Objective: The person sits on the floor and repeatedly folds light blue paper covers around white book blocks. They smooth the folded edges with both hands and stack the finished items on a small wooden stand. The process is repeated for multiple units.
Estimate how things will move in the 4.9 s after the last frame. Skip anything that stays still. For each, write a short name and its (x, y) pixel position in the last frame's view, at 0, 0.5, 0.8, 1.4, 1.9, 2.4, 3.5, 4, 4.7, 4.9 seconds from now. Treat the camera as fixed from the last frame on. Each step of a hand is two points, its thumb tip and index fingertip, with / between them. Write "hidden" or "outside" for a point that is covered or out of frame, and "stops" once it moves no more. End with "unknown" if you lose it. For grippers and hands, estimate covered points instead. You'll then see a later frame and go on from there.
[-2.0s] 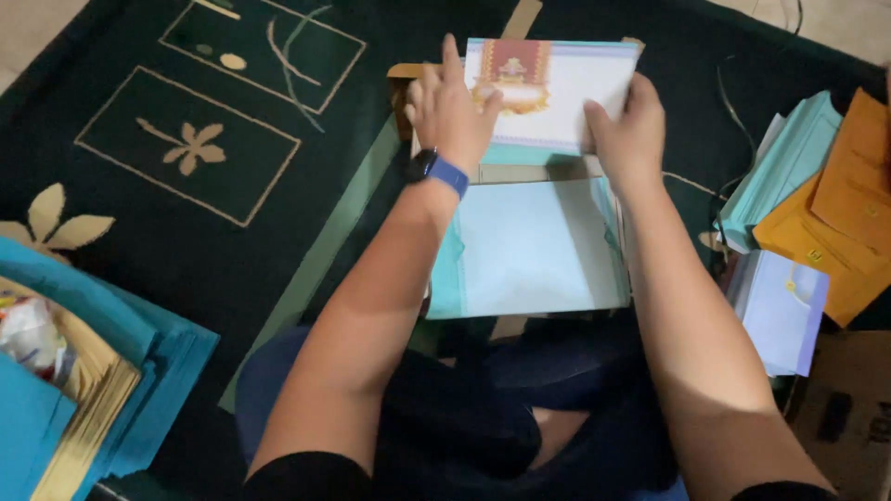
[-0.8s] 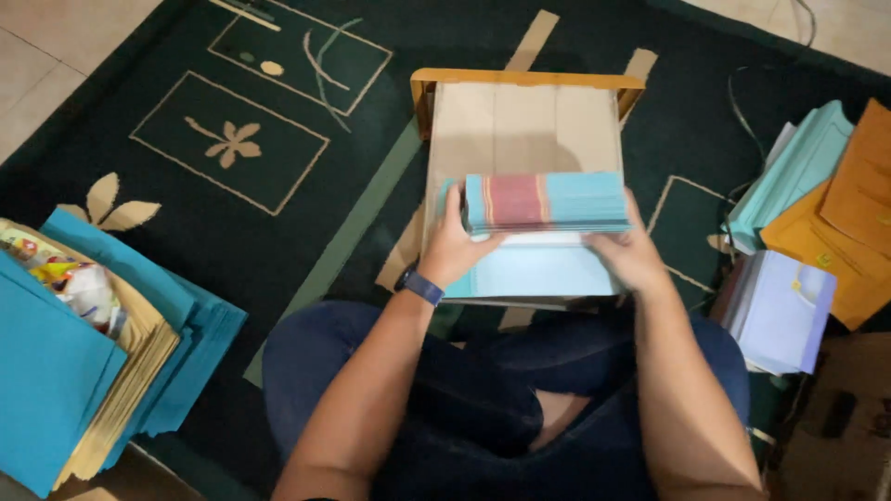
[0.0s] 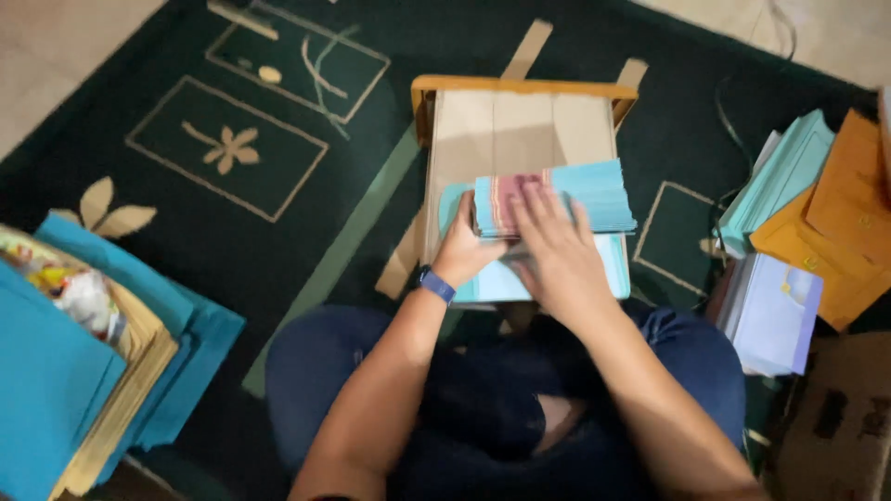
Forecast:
stack of folded invitation cards: (553, 202) (555, 211) (553, 213) (552, 212) (564, 174) (540, 116) stops
light blue invitation card: (512, 274) (512, 274) (512, 274) (512, 274) (512, 274) (512, 274) (538, 234) (534, 239) (507, 247) (504, 248)
left hand: (515, 242)/(494, 196) (533, 246)/(479, 186) (524, 240)/(485, 183) (527, 240)/(488, 186) (528, 189)/(488, 156) (507, 115)/(457, 85) (564, 305)/(555, 243) (521, 249)/(533, 235) (510, 244)/(518, 216) (506, 243)/(513, 216)
right hand: (517, 265)/(515, 197) (587, 242)/(614, 190) (585, 248)/(607, 198) (574, 247)/(593, 215) (592, 209)/(604, 182) (571, 127)/(586, 135) (608, 244)/(628, 232) (566, 250)/(547, 242) (531, 235)/(528, 202) (528, 234)/(527, 200)

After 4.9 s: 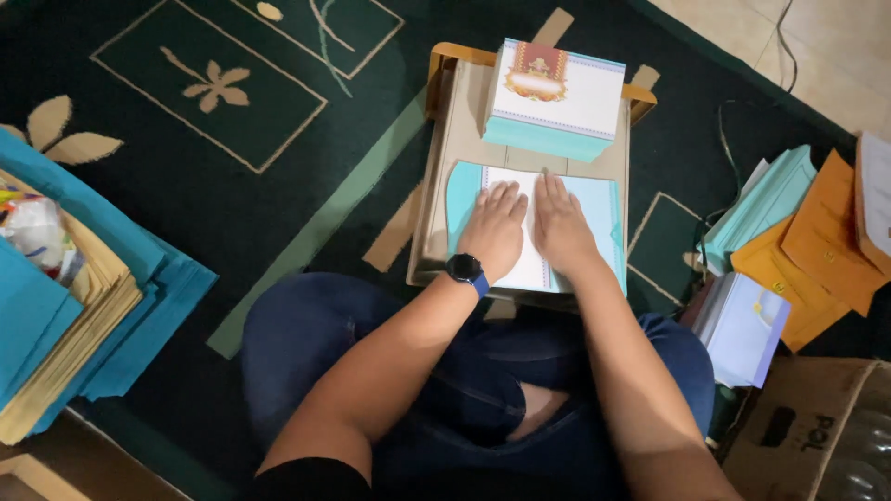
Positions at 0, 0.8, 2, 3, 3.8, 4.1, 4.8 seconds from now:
left hand: (516, 221)/(525, 195) (538, 227)/(580, 195) (527, 231)/(530, 196) (514, 233)/(543, 224) (533, 236)/(544, 236) (526, 225)/(542, 218) (532, 224)/(537, 226)
right hand: (539, 214)/(540, 180) (558, 260)/(569, 237) (557, 266)/(542, 224) (583, 219)/(578, 209) (590, 232)/(584, 229) (568, 246)/(560, 241) (594, 234)/(591, 221)

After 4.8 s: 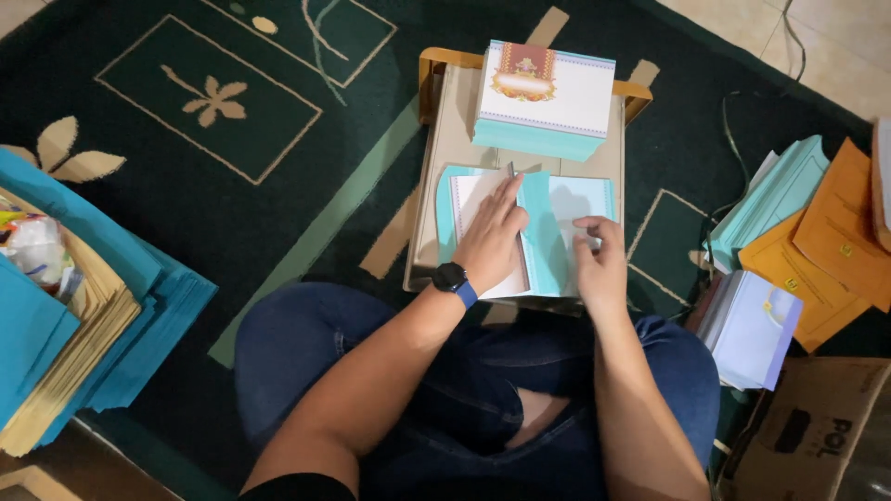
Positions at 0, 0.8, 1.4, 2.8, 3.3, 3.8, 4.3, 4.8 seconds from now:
light blue invitation card: (508, 234) (494, 234) (497, 232) (554, 93) stops
left hand: (514, 229)/(518, 231) (511, 232)/(511, 198) (515, 247)/(520, 214) (509, 214)/(517, 204) (556, 268)/(555, 226) (556, 264)/(549, 223) (544, 251)/(543, 220) (553, 234)/(546, 227)
right hand: (578, 238)/(575, 225) (531, 241)/(521, 206) (527, 270)/(541, 218) (619, 124)/(619, 108) (619, 125)/(689, 83) (599, 259)/(622, 248) (603, 245)/(622, 231) (586, 253)/(583, 233)

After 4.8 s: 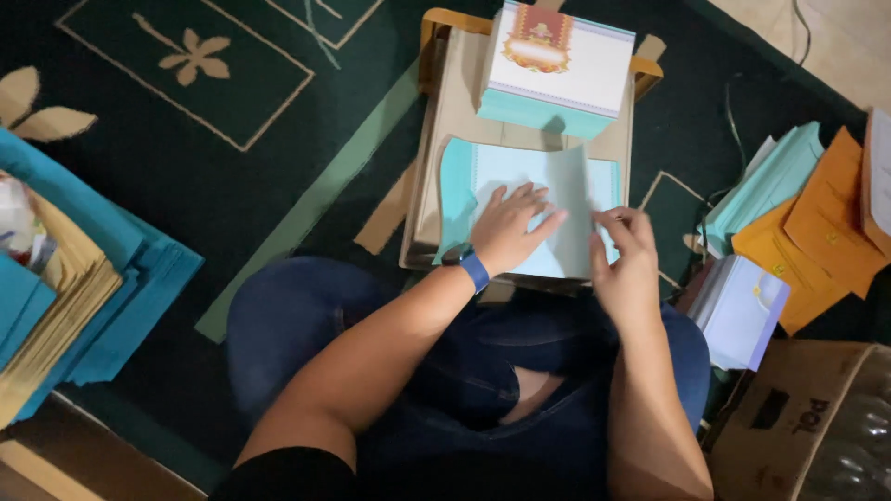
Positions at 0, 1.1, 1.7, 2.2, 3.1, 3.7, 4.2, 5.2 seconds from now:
light blue invitation card: (533, 207) (533, 206) (499, 210) (504, 213) (518, 200) (558, 156) (526, 197) (517, 203)
left hand: (560, 216)/(551, 207) (569, 205)/(556, 195) (519, 213)/(526, 181) (516, 203)/(517, 170) (525, 203)/(568, 167) (494, 154)/(490, 155) (567, 236)/(574, 232) (518, 225)/(525, 190)
right hand: (595, 236)/(593, 215) (579, 239)/(601, 201) (536, 253)/(533, 230) (530, 199)/(540, 163) (542, 243)/(544, 228) (580, 202)/(592, 184) (564, 219)/(568, 204) (558, 235)/(554, 218)

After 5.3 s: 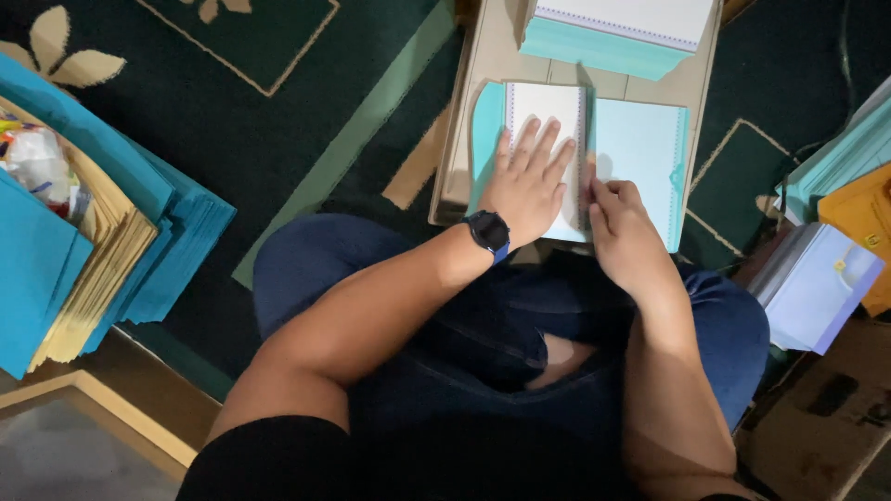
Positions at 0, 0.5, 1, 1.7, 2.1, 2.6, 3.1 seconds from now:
light blue invitation card: (548, 159) (550, 152) (542, 151) (534, 139) (527, 137) (527, 145) (549, 147)
left hand: (564, 184)/(572, 139) (559, 165)/(582, 135) (558, 179)/(560, 141) (528, 157)/(540, 136) (555, 169)/(549, 134) (531, 154)/(543, 121) (560, 168)/(600, 165)
right hand: (592, 202)/(593, 179) (586, 207)/(579, 172) (570, 129)/(575, 78) (583, 179)/(581, 143) (573, 181)/(565, 138) (568, 185)/(568, 135) (611, 187)/(621, 134)

